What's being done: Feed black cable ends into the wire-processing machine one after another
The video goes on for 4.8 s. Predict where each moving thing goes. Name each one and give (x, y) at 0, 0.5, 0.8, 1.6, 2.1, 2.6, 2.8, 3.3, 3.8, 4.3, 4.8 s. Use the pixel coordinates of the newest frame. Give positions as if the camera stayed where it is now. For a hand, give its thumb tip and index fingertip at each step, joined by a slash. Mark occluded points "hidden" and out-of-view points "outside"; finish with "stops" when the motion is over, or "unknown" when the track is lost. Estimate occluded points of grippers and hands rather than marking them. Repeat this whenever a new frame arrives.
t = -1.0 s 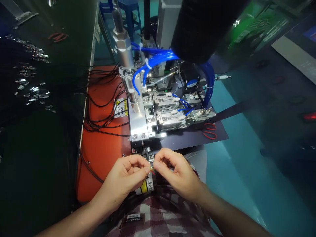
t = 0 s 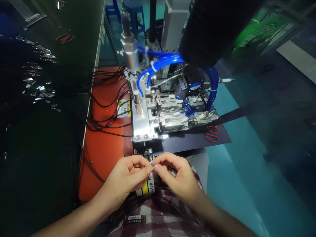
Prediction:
black cable with colored wire ends: (93, 170) (95, 163) (96, 160) (99, 151) stops
left hand: (154, 166)/(150, 173) (151, 168)/(152, 173) (149, 167)/(154, 170) (141, 158)/(148, 155) (139, 158)/(148, 151) (141, 157)/(149, 150) (141, 159)/(149, 151) (141, 159)/(148, 151) stops
right hand: (155, 165)/(153, 167) (155, 162)/(157, 170) (154, 161)/(157, 167) (155, 147)/(159, 154) (154, 147)/(156, 151) (154, 147)/(156, 152) (153, 148)/(156, 153) (154, 148)/(156, 152) (155, 148)/(155, 153) (156, 149)/(155, 153) (154, 148)/(156, 153)

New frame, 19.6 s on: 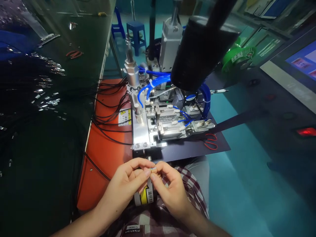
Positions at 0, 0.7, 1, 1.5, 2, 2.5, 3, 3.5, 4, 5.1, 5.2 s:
black cable with colored wire ends: (97, 167) (97, 168) (97, 168) (97, 169) (98, 168) (98, 168) (97, 169) (97, 168) (97, 168) (103, 148) (103, 149)
left hand: (153, 169)/(153, 168) (152, 167)/(149, 175) (154, 169)/(151, 174) (154, 170)/(152, 173) (154, 172)/(152, 175) (152, 171)/(152, 173) (152, 169)/(150, 175) (152, 170)/(150, 176) (153, 170)/(149, 177) (136, 167)/(148, 161) (136, 167)/(147, 160)
right hand: (152, 174)/(151, 179) (155, 170)/(155, 171) (154, 168)/(156, 173) (157, 168)/(157, 175) (156, 169)/(157, 176) (156, 169)/(157, 177) (156, 170)/(155, 175) (155, 171)/(155, 174) (155, 170)/(155, 176) (154, 156)/(155, 161) (153, 156)/(155, 161)

